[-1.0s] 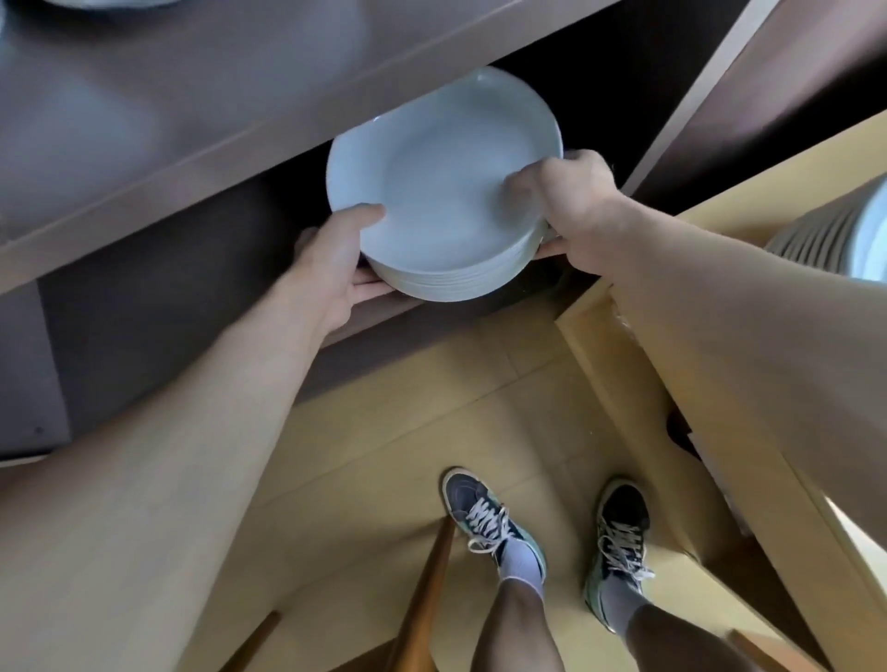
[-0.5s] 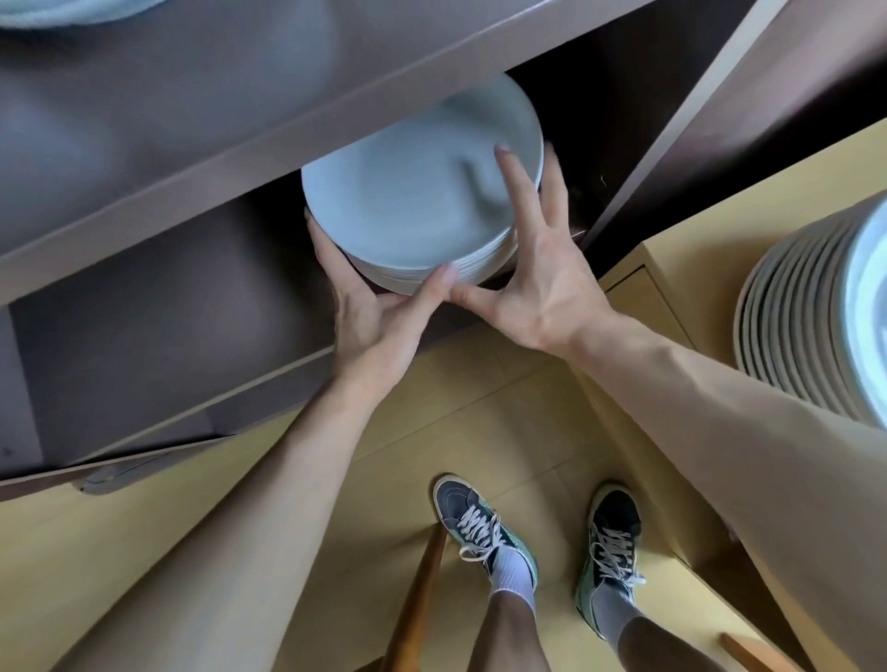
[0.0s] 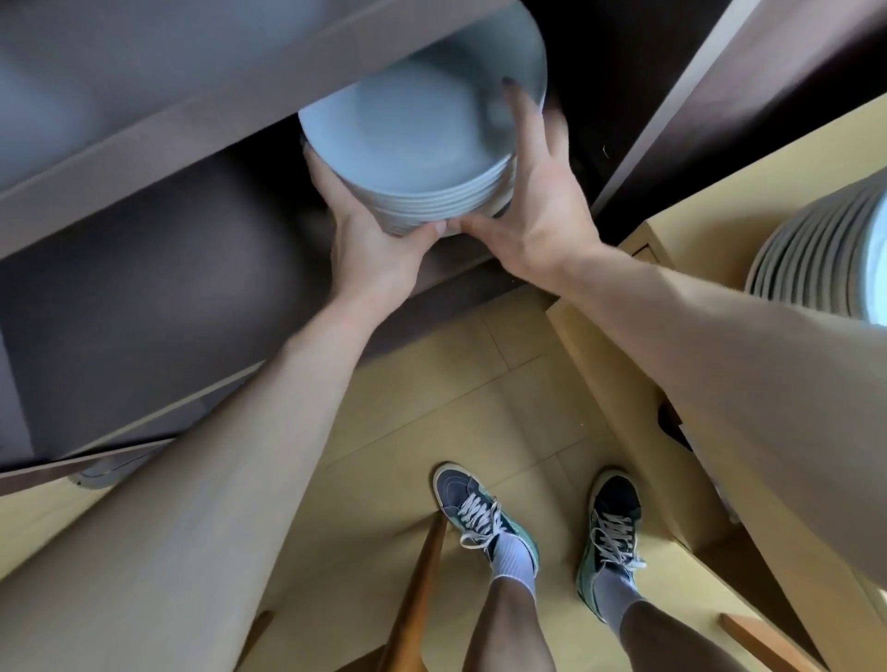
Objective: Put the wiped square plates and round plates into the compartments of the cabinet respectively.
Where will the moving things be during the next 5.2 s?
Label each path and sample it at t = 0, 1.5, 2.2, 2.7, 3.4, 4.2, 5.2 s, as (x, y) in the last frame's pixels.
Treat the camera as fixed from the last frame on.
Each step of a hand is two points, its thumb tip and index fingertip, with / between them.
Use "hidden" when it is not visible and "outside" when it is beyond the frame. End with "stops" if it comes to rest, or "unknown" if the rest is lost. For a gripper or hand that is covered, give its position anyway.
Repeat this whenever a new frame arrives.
stack of round white plates: (423, 122) (449, 99) stops
stack of round white plates: (832, 263) outside outside outside (258, 287) (218, 280) (218, 219)
left hand: (439, 228)/(317, 146) outside/(821, 251) (885, 333)/(814, 274) (712, 466)/(705, 414) (220, 341)/(207, 311) (231, 338)/(171, 300) (269, 302)/(142, 232)
right hand: (448, 222)/(509, 81) outside outside outside (339, 268)/(347, 233) (257, 260)/(310, 196) (308, 271)/(330, 130)

